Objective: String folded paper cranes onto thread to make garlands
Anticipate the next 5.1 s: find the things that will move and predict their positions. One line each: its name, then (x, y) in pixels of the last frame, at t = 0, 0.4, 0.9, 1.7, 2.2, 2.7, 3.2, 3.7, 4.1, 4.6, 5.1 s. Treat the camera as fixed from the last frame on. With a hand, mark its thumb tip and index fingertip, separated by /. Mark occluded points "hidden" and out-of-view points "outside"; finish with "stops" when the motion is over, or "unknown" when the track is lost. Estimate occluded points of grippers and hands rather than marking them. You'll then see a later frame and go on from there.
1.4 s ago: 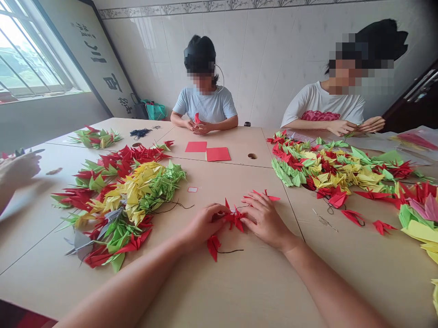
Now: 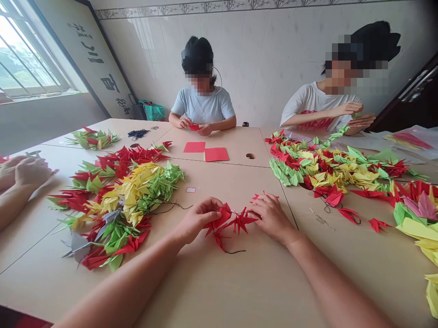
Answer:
garland of red paper cranes on black thread: (236, 220) (238, 210) (230, 207) (231, 206) (232, 202) (233, 202) (231, 199) (230, 201) (229, 202) (241, 200) (242, 204)
left hand: (223, 213)/(223, 209) (217, 203)/(216, 202) (211, 200)/(211, 198) (207, 199)/(208, 197) (208, 199)/(208, 197) (209, 199)/(209, 197) (210, 200)/(210, 199) (210, 203)/(212, 201) (211, 204)/(213, 202) (212, 206)/(215, 204) (216, 210)/(220, 205)
right hand: (251, 211)/(245, 212) (254, 202)/(252, 208) (262, 202)/(253, 197) (284, 202)/(273, 191) (280, 203)/(274, 196) (275, 200)/(267, 194) (248, 201)/(246, 193) (253, 198)/(250, 203) (238, 200)/(229, 198) (260, 197)/(255, 199) (256, 204)/(245, 197)

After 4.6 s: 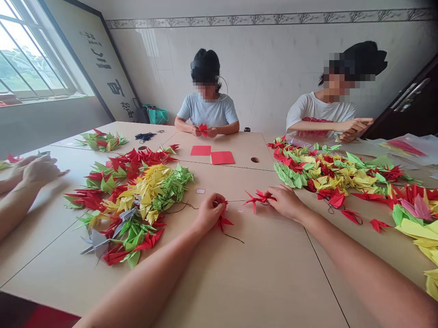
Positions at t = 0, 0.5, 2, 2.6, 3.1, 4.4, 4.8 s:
garland of red paper cranes on black thread: (250, 200) (252, 204) (259, 201) (258, 202) (255, 204) (268, 203) (267, 202)
left hand: (223, 205)/(226, 204) (227, 209)/(230, 205) (228, 214)/(230, 191) (224, 202)/(227, 191) (228, 215)/(235, 199) (265, 211)/(271, 208) (266, 208)/(266, 201)
right hand: (268, 197)/(263, 200) (264, 204)/(254, 197) (239, 220)/(228, 210) (228, 228)/(222, 212) (285, 205)/(286, 192) (296, 204)/(290, 196) (287, 206)/(283, 204)

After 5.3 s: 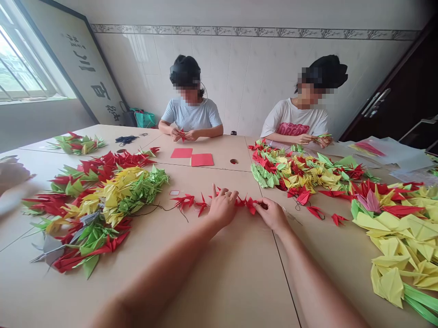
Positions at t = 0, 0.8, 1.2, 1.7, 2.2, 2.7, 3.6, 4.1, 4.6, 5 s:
garland of red paper cranes on black thread: (237, 202) (220, 192) (219, 196) stops
left hand: (230, 206)/(238, 197) (230, 211)/(243, 199) (258, 233)/(260, 204) (287, 248)/(277, 208) (277, 230)/(269, 204) (278, 231)/(273, 204) (239, 217)/(236, 191) (207, 206)/(200, 181) (184, 205)/(179, 181) (179, 209)/(187, 201)
right hand: (254, 204)/(253, 207) (254, 205)/(251, 203) (256, 204)/(251, 200) (270, 196)/(267, 188) (268, 192)/(263, 190) (269, 193)/(263, 192) (251, 200)/(254, 187) (246, 204)/(252, 184) (244, 205)/(247, 186) (240, 209)/(243, 195)

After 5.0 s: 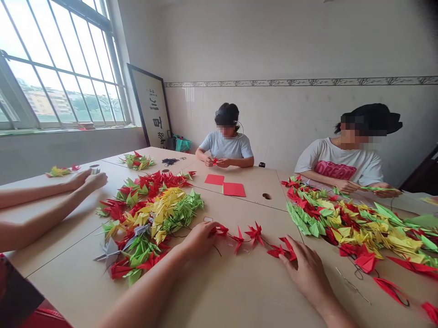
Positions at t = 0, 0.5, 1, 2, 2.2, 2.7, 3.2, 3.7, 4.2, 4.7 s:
left hand: (215, 237)/(223, 229) (224, 238)/(228, 231) (222, 234)/(223, 231) (221, 226)/(221, 207) (218, 220)/(219, 206) (220, 224)/(220, 205) (220, 224)/(220, 205) unknown
right hand: (281, 254)/(284, 236) (287, 254)/(289, 240) (288, 255)/(292, 238) (269, 250)/(278, 222) (304, 248)/(314, 227) (291, 253)/(295, 231) (269, 266)/(268, 237) (287, 253)/(299, 229) (288, 254)/(298, 229) (275, 256)/(277, 240)

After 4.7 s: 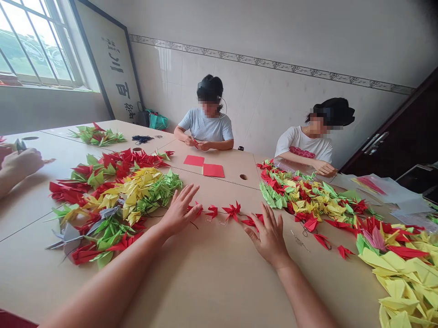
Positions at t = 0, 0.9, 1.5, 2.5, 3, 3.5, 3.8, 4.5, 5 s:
right hand: (246, 227)/(249, 214) (225, 222)/(227, 208) (213, 225)/(215, 209) (240, 231)/(243, 213) (243, 229)/(247, 212) (243, 228)/(246, 211) (242, 227)/(247, 209) (246, 224)/(253, 204) (253, 218)/(260, 202)

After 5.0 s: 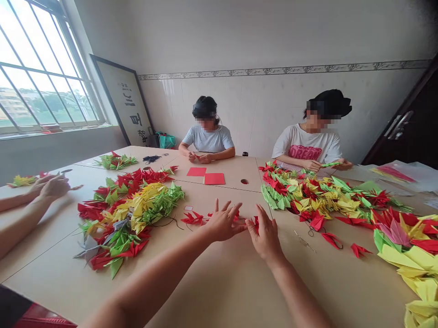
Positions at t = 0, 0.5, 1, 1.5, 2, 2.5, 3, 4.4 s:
garland of red paper cranes on black thread: (236, 219) (236, 219) (236, 219) (234, 215) (229, 216) (219, 216) (219, 219) (222, 217)
left hand: (248, 228)/(243, 206) (258, 240)/(255, 222) (273, 245)/(269, 224) (285, 237)/(278, 221) (250, 231)/(250, 225) (244, 219)/(243, 213) (238, 213)/(238, 219) (247, 232)/(248, 215)
right hand: (248, 219)/(254, 204) (273, 212)/(277, 203) (298, 214)/(292, 211) (297, 214)/(291, 211) (267, 227)/(260, 219) (247, 220)/(247, 214) (243, 222)/(241, 216) (244, 220)/(247, 228)

